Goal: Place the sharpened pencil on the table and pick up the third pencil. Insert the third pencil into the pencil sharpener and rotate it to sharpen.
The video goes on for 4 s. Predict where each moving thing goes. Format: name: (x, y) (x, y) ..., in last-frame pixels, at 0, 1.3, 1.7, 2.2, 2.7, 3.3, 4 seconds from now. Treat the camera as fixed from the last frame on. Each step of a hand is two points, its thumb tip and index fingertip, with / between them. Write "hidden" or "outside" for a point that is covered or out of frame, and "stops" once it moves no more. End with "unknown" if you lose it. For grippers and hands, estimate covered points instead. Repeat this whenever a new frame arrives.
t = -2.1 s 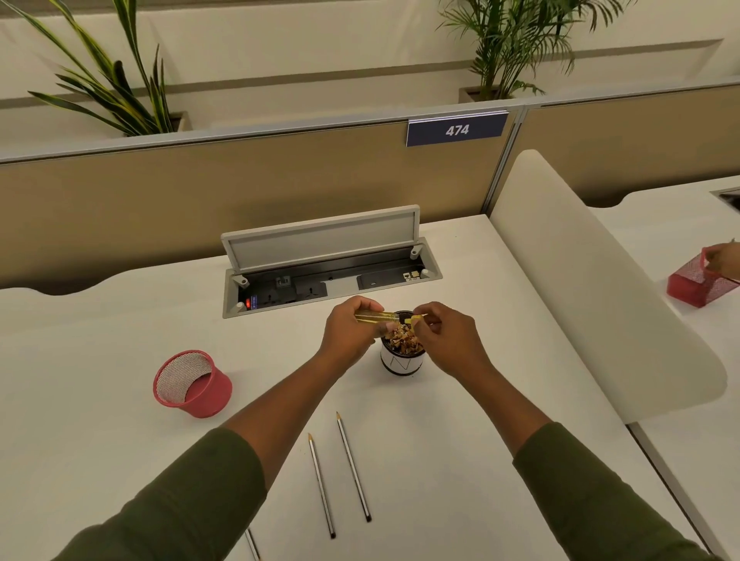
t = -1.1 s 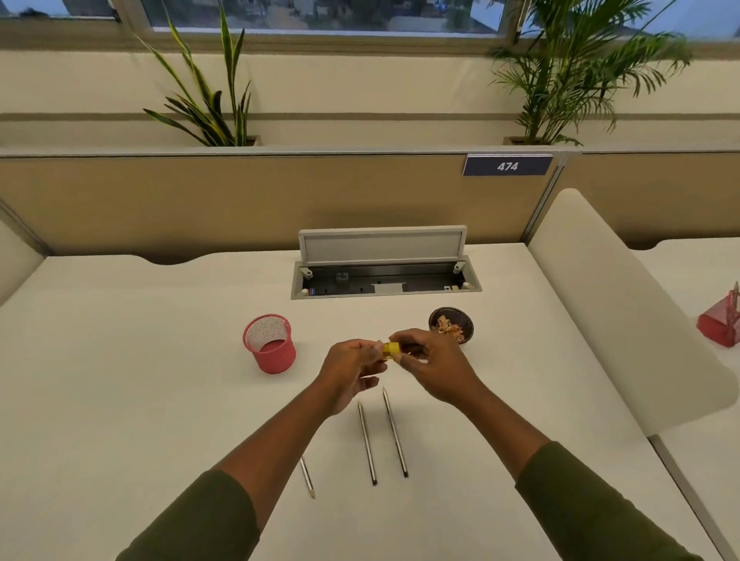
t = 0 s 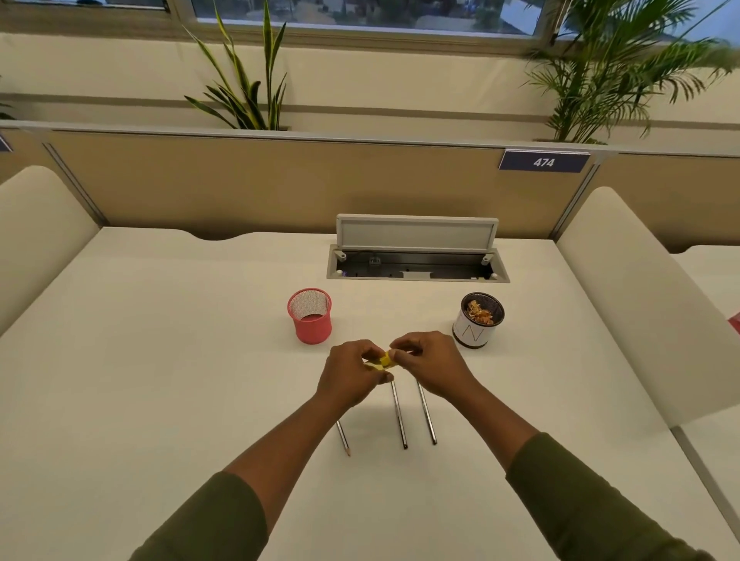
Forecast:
yellow pencil sharpener: (382, 362) (356, 363) (366, 368) (375, 364) (381, 360) stops
silver and black striped pencil: (399, 414) (409, 372) (405, 376) (413, 370) stops
left hand: (394, 378)/(385, 359) (361, 378)/(352, 364) (367, 384)/(362, 367) (361, 375)/(371, 360) (368, 365)/(374, 356) (361, 360)/(374, 354) (354, 360)/(370, 354)
right hand: (393, 349)/(390, 344) (411, 375)/(409, 373) (414, 377)/(405, 370) (426, 374)/(420, 370) (436, 371)/(441, 371) (426, 364)/(432, 380) (420, 358)/(421, 382)

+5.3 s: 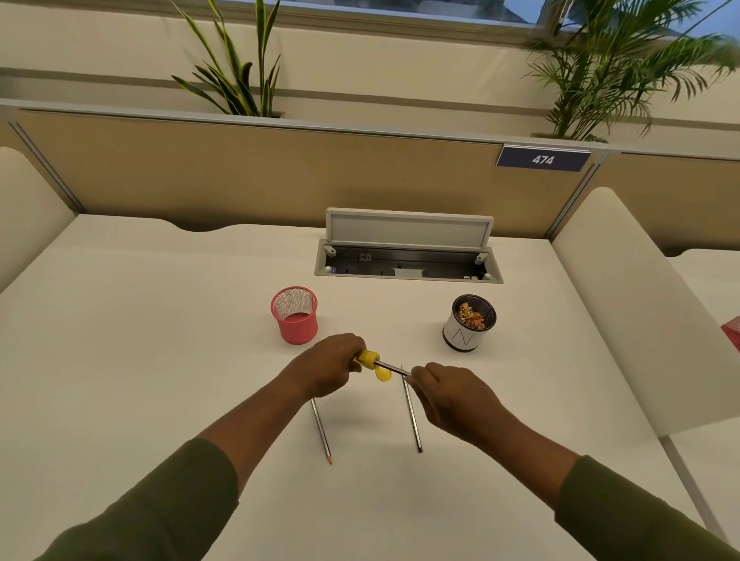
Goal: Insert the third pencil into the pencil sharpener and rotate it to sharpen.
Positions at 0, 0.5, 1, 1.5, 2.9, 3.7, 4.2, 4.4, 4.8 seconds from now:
right hand: (413, 382)/(425, 387) (415, 378)/(417, 382) (411, 372)/(407, 394) (418, 385)/(426, 383) (411, 376)/(412, 386) (406, 378)/(408, 391) (409, 377)/(407, 396) (410, 383)/(411, 397) (415, 389)/(417, 394)

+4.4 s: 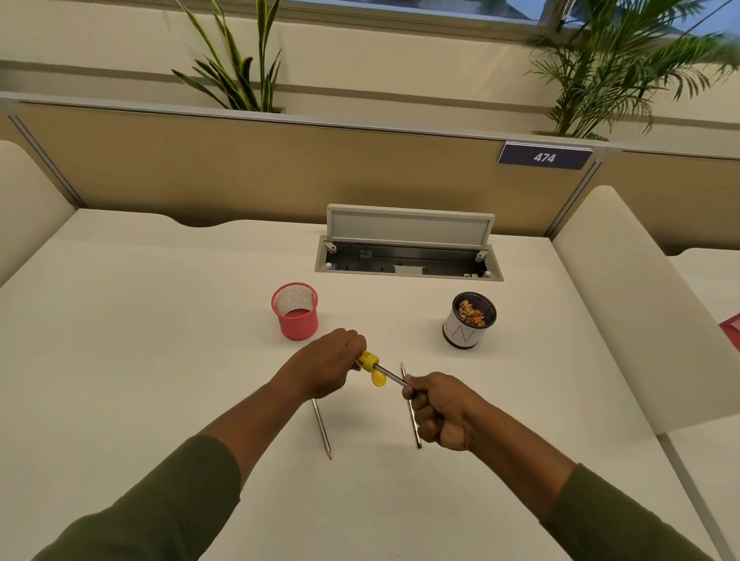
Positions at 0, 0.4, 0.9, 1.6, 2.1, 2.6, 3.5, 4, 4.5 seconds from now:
yellow pencil sharpener: (368, 361) (368, 360) (366, 355) (354, 352) (357, 352) (338, 350) (300, 352) (298, 354) (331, 362)
silver and black striped pencil: (399, 381) (400, 379) (397, 370) (411, 385) (413, 391) (392, 396) (385, 402) stops
silver and black striped pencil: (321, 426) (321, 426) (321, 426) (321, 426) (321, 426) (321, 426) (304, 410) (320, 407) (390, 388)
left hand: (356, 357)/(359, 356) (349, 358)/(358, 354) (357, 356)/(356, 352) (345, 360)/(348, 359) (351, 361)/(349, 362) (334, 361)/(331, 364) (297, 363)/(293, 363) (296, 364)/(292, 366) (326, 375)/(321, 378)
right hand: (410, 380)/(412, 393) (415, 385)/(417, 390) (406, 364)/(405, 392) (412, 391)/(414, 395) (415, 400)/(418, 401) (394, 404)/(396, 408) (310, 408)/(328, 407) (333, 408)/(337, 414) (397, 384)/(391, 387)

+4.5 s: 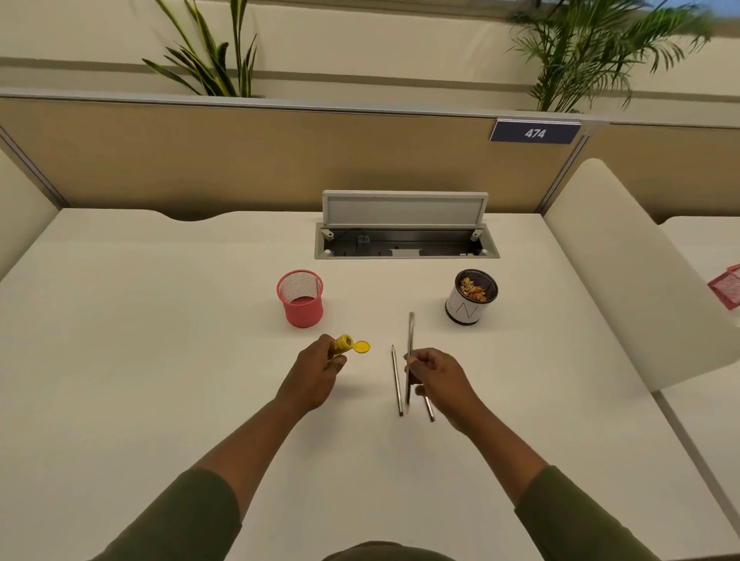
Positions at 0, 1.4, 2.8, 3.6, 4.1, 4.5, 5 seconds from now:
yellow pencil sharpener: (343, 344) (364, 351) (367, 340) (373, 334) stops
silver and black striped pencil: (409, 362) (417, 350) (411, 357) (417, 349) (420, 349) (421, 349) (424, 342)
left hand: (340, 357)/(335, 360) (359, 360)/(352, 361) (358, 335)/(355, 337) (361, 337)/(370, 333) stops
right hand: (411, 360)/(405, 363) (436, 347)/(420, 348) (420, 356)/(419, 375) (428, 351)/(428, 367) (435, 360)/(440, 358) (431, 351)/(428, 368) (428, 345)/(439, 364)

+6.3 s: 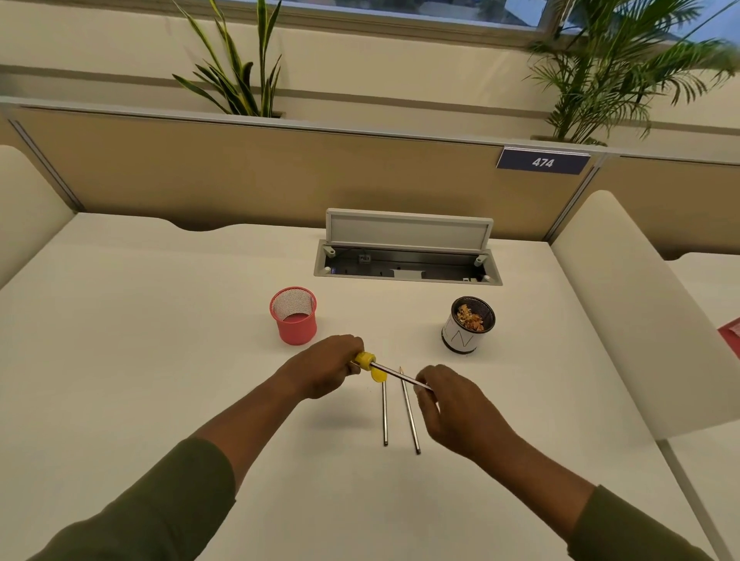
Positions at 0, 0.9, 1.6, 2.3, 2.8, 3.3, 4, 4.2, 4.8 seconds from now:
yellow pencil sharpener: (364, 361) (367, 365) (362, 363) (360, 364) (365, 363) (364, 365) (362, 365) (362, 368) (349, 366)
left hand: (352, 365)/(354, 365) (355, 370)/(356, 372) (351, 368)/(352, 370) (349, 368)/(348, 368) (351, 363)/(356, 363) (351, 367)/(353, 367) (351, 370)/(351, 369) (350, 372)/(351, 373) (338, 373)/(337, 375)
right hand: (418, 386)/(421, 390) (420, 393)/(428, 396) (418, 391)/(424, 393) (414, 385)/(419, 390) (418, 381)/(416, 397) (417, 387)/(427, 389) (410, 370)/(416, 392) (411, 375)/(417, 384) (423, 393)/(420, 391)

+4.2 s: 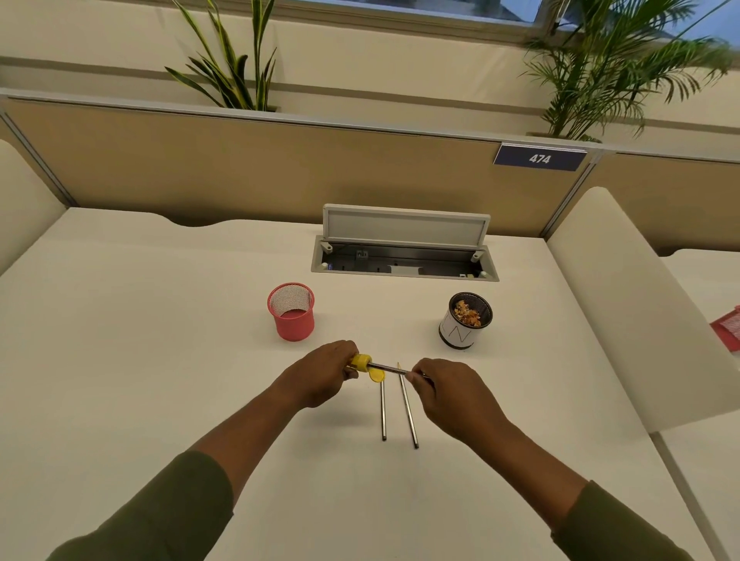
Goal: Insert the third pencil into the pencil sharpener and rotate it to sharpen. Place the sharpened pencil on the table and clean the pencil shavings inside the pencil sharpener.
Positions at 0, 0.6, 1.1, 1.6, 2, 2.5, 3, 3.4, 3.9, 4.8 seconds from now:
yellow pencil sharpener: (361, 363) (348, 361) (326, 360) (319, 362) (334, 362) (368, 338) (383, 336) (398, 344) (436, 322) (464, 291)
silver and black striped pencil: (400, 371) (413, 378) (391, 396) (370, 397) (370, 403) stops
left hand: (349, 367)/(350, 368) (337, 368)/(336, 371) (325, 371)/(331, 367) (319, 376)/(325, 358) (336, 378)/(337, 358) (373, 357)/(372, 334) (392, 351)/(386, 332) (404, 356)/(405, 344) (444, 332)/(448, 317) (465, 299)/(464, 286)
right hand: (410, 370)/(416, 379) (422, 388)/(419, 386) (402, 413)/(396, 411) (370, 409)/(373, 413) (369, 391)/(372, 405) (391, 329)/(381, 331) (392, 325)/(390, 316) (404, 331)/(401, 333) (449, 308)/(442, 308) (494, 294)/(488, 283)

